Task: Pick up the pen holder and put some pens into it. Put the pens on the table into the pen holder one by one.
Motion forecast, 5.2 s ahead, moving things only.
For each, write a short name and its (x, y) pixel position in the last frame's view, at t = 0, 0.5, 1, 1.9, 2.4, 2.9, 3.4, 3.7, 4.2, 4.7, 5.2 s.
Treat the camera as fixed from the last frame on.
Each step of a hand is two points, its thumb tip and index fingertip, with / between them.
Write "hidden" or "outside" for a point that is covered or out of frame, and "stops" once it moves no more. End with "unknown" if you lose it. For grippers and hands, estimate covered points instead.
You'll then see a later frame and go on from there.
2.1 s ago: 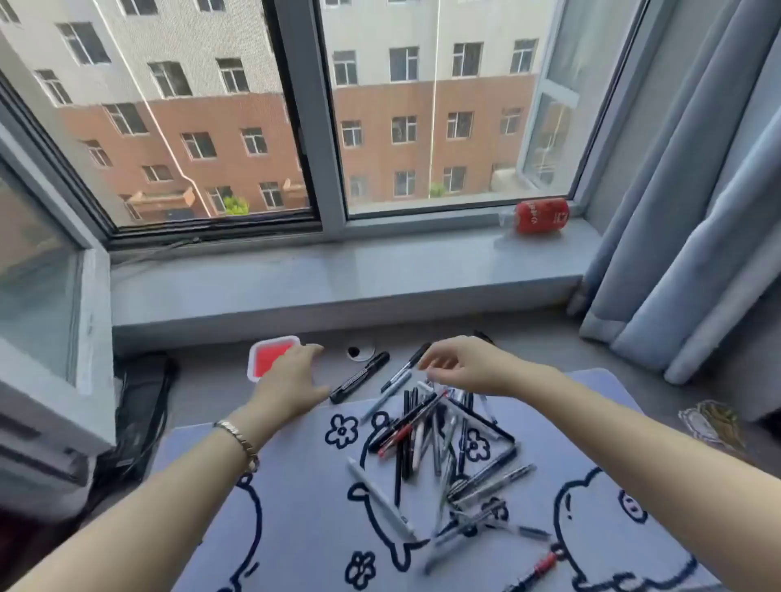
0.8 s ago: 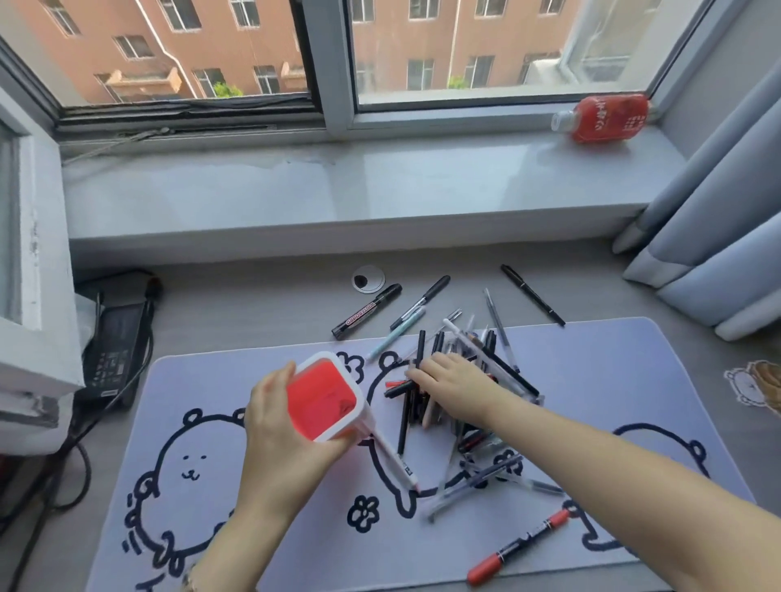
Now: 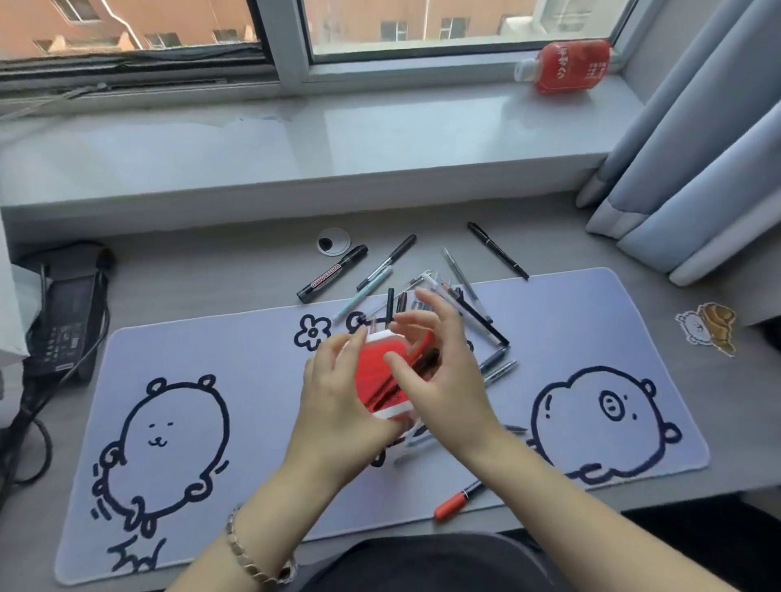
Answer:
white pen holder with red interior: (384, 376) (353, 404) (310, 409) (306, 405) (330, 403) (356, 399) (358, 396) (411, 355) (466, 272) (468, 239) (422, 287)
red and black pen pair: (397, 381) (352, 378) (306, 387) (302, 377) (328, 376) (354, 375) (356, 358) (398, 304) (476, 227) (481, 204) (424, 245)
red-capped marker: (461, 499) (459, 487) (399, 407) (321, 388) (348, 388) (373, 388) (402, 350) (423, 322) (488, 243) (490, 221) (436, 263)
clear gel pen pair: (451, 427) (451, 427) (451, 451) (452, 497) (473, 391) (421, 290) (372, 382) (390, 313) (462, 230) (466, 207) hidden
thick black marker: (332, 273) (332, 273) (332, 273) (332, 273) (332, 273) (332, 273) (332, 273) (332, 273) (347, 263) (395, 240) (349, 230)
slim marker with black cap: (387, 261) (387, 261) (387, 261) (387, 261) (387, 261) (387, 261) (387, 261) (387, 261) (387, 261) (401, 247) (366, 209)
left hand: (415, 413)/(368, 322) (370, 436)/(327, 346) (339, 441)/(282, 353) (335, 431)/(273, 355) (355, 430)/(298, 350) (387, 434)/(331, 345) (406, 422)/(353, 328) (440, 387)/(405, 274) (340, 273)/(334, 261) (393, 261)/(383, 255) (384, 234)/(369, 193)
right hand: (389, 346)/(401, 295) (471, 478)/(469, 465) (404, 405)/(394, 390) (420, 488)/(431, 465) (483, 399)/(474, 389) (413, 288)/(401, 269) (376, 367)/(375, 326) (401, 421)/(412, 308) (444, 321)/(474, 245) (445, 292)/(477, 230) (391, 328)/(423, 254)

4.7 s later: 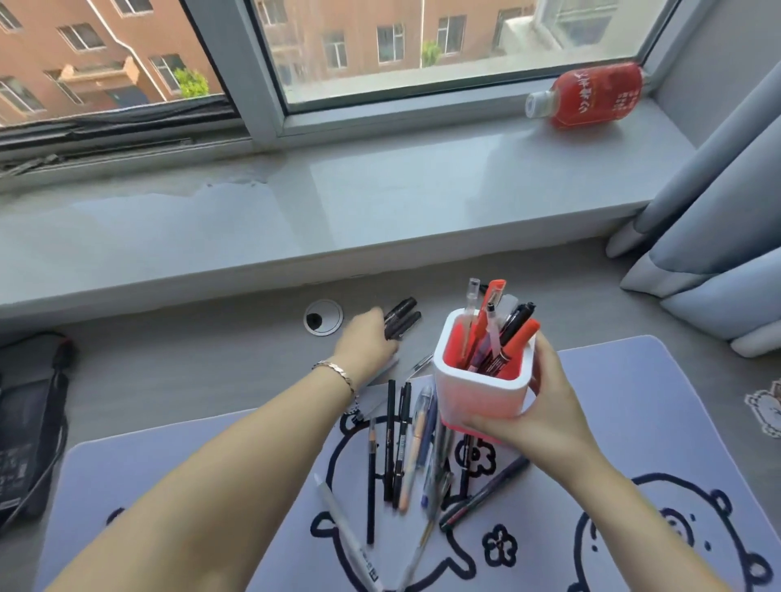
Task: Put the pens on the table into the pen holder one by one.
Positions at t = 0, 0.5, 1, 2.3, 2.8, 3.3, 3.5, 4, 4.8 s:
white pen holder with red interior: (483, 372) (425, 469) (430, 501) (528, 474) (507, 493) (424, 527) (431, 536) (492, 530) (510, 515)
red and black pen pair: (498, 321) (426, 401) (429, 431) (528, 421) (508, 439) (429, 478) hidden hidden hidden
red-capped marker: (512, 347) (443, 432) (445, 468) (561, 466) (540, 485) (453, 513) (441, 506) (507, 488) (530, 470)
thick black marker: (393, 314) (306, 432) (365, 480) (492, 423) (466, 444) hidden hidden hidden hidden
slim marker with black cap: (400, 327) (324, 429) (376, 480) hidden hidden hidden hidden hidden hidden
light blue pen: (381, 370) hidden hidden (372, 364) (403, 361) (311, 443) (379, 506) (448, 496) (466, 476)
white pen: (348, 532) (348, 532) (348, 532) (348, 532) (348, 532) (348, 532) (354, 513) (368, 466) (390, 396)
left hand: (391, 340)/(379, 332) (364, 408)/(334, 375) (388, 455)/(370, 401) (366, 392)/(362, 381) (395, 388)/(391, 374) (357, 488)/(347, 474) (406, 508)/(370, 465) (382, 504)/(406, 458) (408, 436)/(383, 426)
right hand: (456, 425)/(492, 334) (383, 521)/(424, 392) (393, 564)/(435, 420) (495, 536)/(542, 426) (476, 570)/(520, 432) outside/(430, 455) outside/(420, 465) outside/(496, 457) (481, 578)/(520, 448)

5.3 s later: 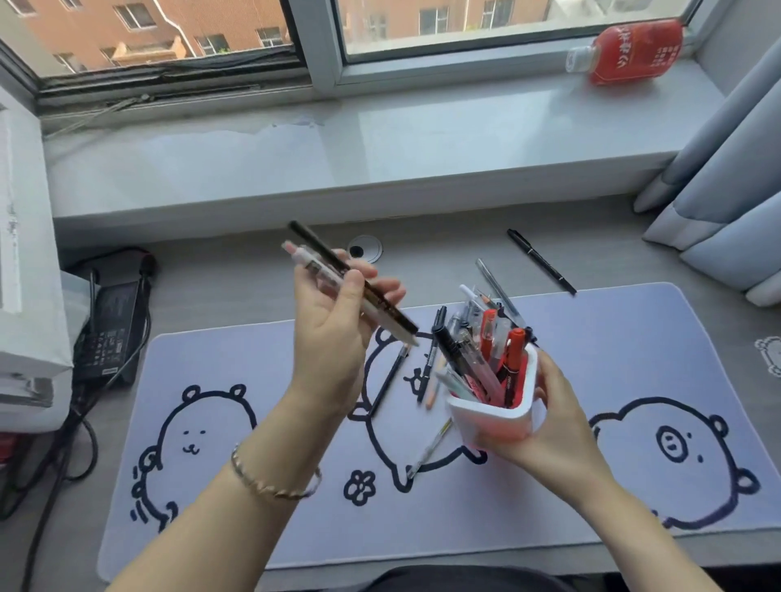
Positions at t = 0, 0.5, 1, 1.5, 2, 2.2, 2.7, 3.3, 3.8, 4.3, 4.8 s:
white pen holder with red interior: (494, 400) (463, 416) (540, 395) (547, 393) (499, 387) (466, 387) (478, 399) (529, 391) (592, 406) (634, 401) (548, 406)
red-capped marker: (512, 363) (473, 379) hidden hidden hidden hidden hidden hidden hidden hidden hidden
white pen: (336, 283) (418, 369) hidden hidden hidden hidden hidden hidden hidden hidden hidden
thin black pencil: (354, 283) (432, 368) hidden hidden hidden hidden hidden hidden hidden hidden hidden
black pen pair: (415, 364) (415, 364) (415, 364) (439, 321) (375, 279) (425, 330) (456, 381) hidden hidden hidden hidden
clear pen with yellowish refill: (433, 446) (433, 446) (433, 446) (433, 446) (433, 446) (433, 446) (433, 446) (442, 430) (450, 418) (529, 374) (454, 329)
dark gel pen: (484, 406) (484, 406) (484, 406) (484, 406) (484, 406) (484, 406) (484, 406) (484, 406) (484, 406) (530, 379) (455, 343)
left hand: (355, 268)/(351, 257) (447, 368)/(421, 304) (433, 360)/(427, 314) (430, 333)/(423, 331) (390, 266)/(394, 239) (445, 304)/(441, 277) (462, 342)/(420, 239) (504, 339)/(502, 270) (419, 439)/(413, 449) (483, 425)/(487, 403) (421, 371)/(439, 384)
right hand: (467, 445)/(504, 344) (434, 460)/(463, 353) (510, 436)/(547, 350) (513, 433)/(556, 346) (470, 429)/(509, 331) (437, 436)/(469, 335) (461, 446)/(490, 341) (494, 433)/(536, 338) (561, 445)/(615, 359) (592, 438)/(659, 353) (525, 450)/(569, 357)

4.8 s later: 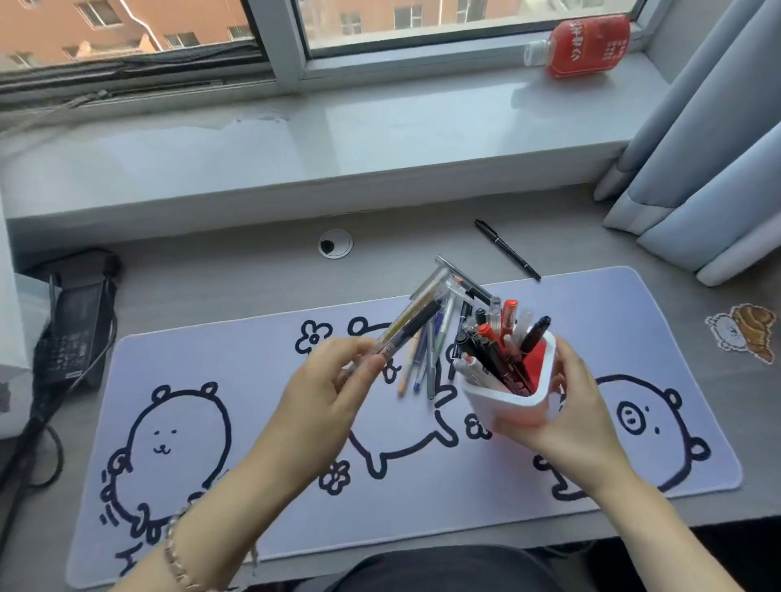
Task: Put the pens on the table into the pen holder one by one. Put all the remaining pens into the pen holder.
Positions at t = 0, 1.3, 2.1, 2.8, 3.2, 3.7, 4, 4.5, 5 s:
white pen holder with red interior: (509, 385) (451, 383) (459, 380) (359, 361) (348, 361) (382, 378) (375, 378) (359, 368) (365, 331)
clear pen with yellowish refill: (409, 311) (336, 274) hidden hidden hidden hidden hidden hidden hidden
dark gel pen: (412, 326) (421, 367) hidden hidden hidden hidden hidden hidden hidden
white and black pen pair: (475, 309) (475, 309) (475, 309) (460, 287) (486, 261) (426, 331) (436, 330) (383, 332) hidden
clear gel pen: (464, 280) (464, 280) (464, 280) (464, 280) (464, 280) (464, 280) (464, 280) (458, 280) (479, 222)
slim black marker: (508, 250) (508, 250) (508, 250) (508, 250) (508, 250) (508, 250) (508, 250) (508, 250) (484, 225)
left hand: (381, 355)/(397, 365) (349, 327)/(355, 326) (469, 372)/(459, 287) (371, 398)/(335, 307) (365, 396)/(316, 306) (406, 415)/(359, 307) (404, 416)/(349, 307) (383, 394)/(323, 301) (386, 369)/(341, 271)
right hand: (489, 429)/(526, 336) (440, 430)/(460, 326) (427, 422)/(455, 327) (463, 291)/(472, 270) (469, 237)/(465, 239) (413, 341)/(421, 283) (416, 344)/(407, 322) (466, 282)/(461, 262) (489, 234)/(495, 225)

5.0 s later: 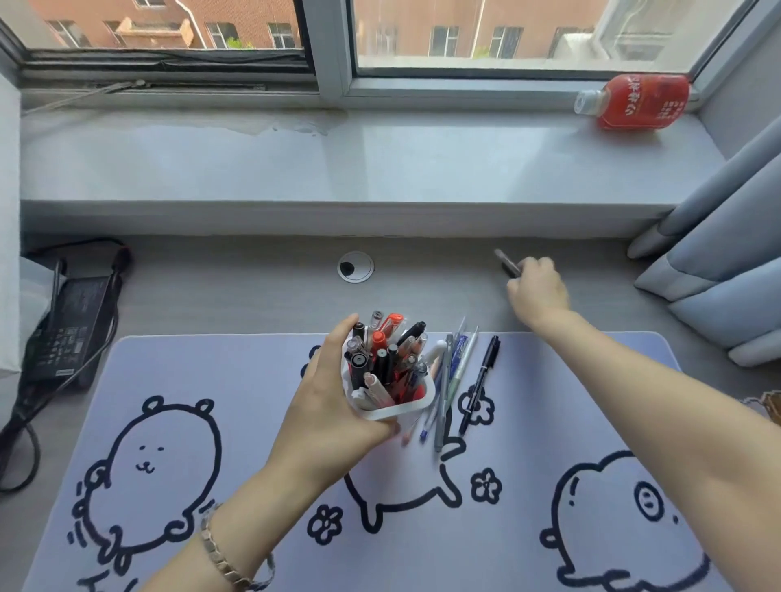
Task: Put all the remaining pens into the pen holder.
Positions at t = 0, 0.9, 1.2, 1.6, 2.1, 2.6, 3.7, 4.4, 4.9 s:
white pen holder with red interior: (388, 383) (409, 437) (410, 454) (407, 453) (356, 441) (344, 450) (377, 467) (341, 455) (339, 470)
clear gel pen: (508, 265) (512, 371) (507, 408) (488, 434) hidden hidden hidden hidden hidden
slim black marker: (512, 269) (494, 372) (492, 415) (471, 435) hidden hidden hidden hidden hidden
black gel pen: (480, 385) hidden hidden hidden hidden (478, 382) (421, 461) hidden hidden
grey pen: (443, 393) (443, 393) (443, 393) (443, 393) (443, 393) (443, 393) hidden (467, 407) (510, 443)
blue pen: (444, 388) (444, 388) (444, 388) (444, 388) (444, 388) (444, 388) (444, 388) (444, 388) (477, 396)
left hand: (405, 428)/(371, 315) (426, 482)/(390, 358) (423, 494)/(385, 367) (430, 503)/(386, 369) (369, 466)/(330, 368) (355, 480)/(316, 376) (401, 499)/(355, 382) (360, 478)/(298, 376) (369, 493)/(300, 394)
right hand: (518, 279)/(524, 270) (464, 366)/(497, 327) (463, 371)/(493, 355) (514, 386)/(524, 346) (428, 373)/(423, 336) (470, 366)/(496, 348) (420, 422)/(411, 385) (463, 358)/(493, 351) (474, 378)/(481, 393)

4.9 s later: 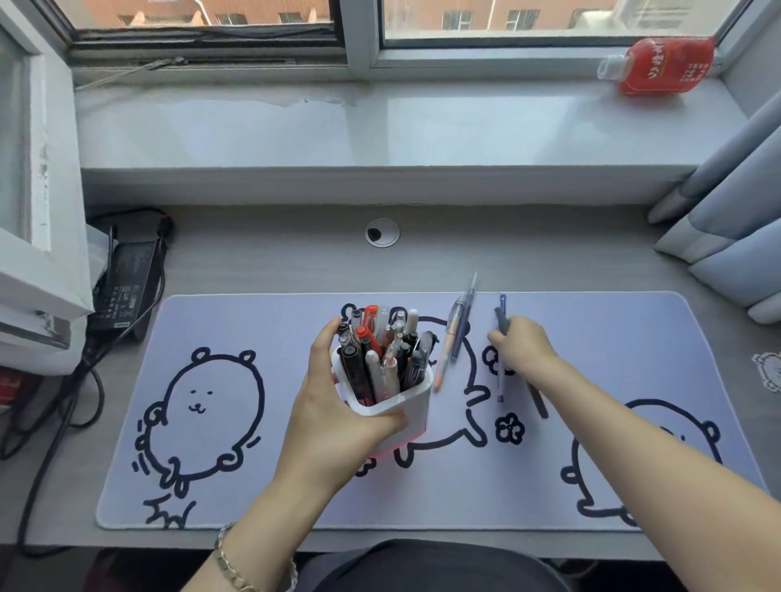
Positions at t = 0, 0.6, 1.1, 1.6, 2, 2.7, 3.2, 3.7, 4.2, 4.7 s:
white pen holder with red interior: (384, 388) (412, 385) (411, 391) (416, 394) (387, 377) (373, 381) (413, 381) (417, 385) (394, 374) (409, 393)
grey pen: (532, 391) (547, 359) (570, 310) (440, 358) hidden hidden hidden hidden hidden hidden
blue pen: (502, 345) (423, 351) (405, 374) (400, 376) (356, 350) (338, 361) (383, 356) (390, 348) (360, 341) (374, 354)
pink pen: (448, 344) (448, 344) (448, 344) (448, 344) (448, 344) (488, 351) (475, 352) (448, 360) (410, 356) (422, 370)
navy pen with frosted cap: (464, 316) (464, 316) (464, 316) (464, 316) (464, 316) (508, 294) (514, 296) (454, 386) (547, 315) (475, 336)
left hand: (409, 413)/(350, 319) (451, 411)/(390, 307) (430, 416)/(378, 311) (460, 426)/(398, 310) (410, 395)/(359, 306) (391, 409)/(334, 315) (434, 408)/(380, 307) (451, 409)/(392, 304) (412, 399)/(369, 302) (426, 417)/(377, 315)
right hand: (498, 334)/(504, 346) (422, 373)/(406, 323) (584, 270)/(619, 214) (436, 362)/(425, 320) (425, 318)/(425, 282) (502, 296)/(496, 307) (476, 305)/(507, 345) (446, 356)/(447, 318) (559, 272)/(545, 242) (467, 311)/(513, 274)

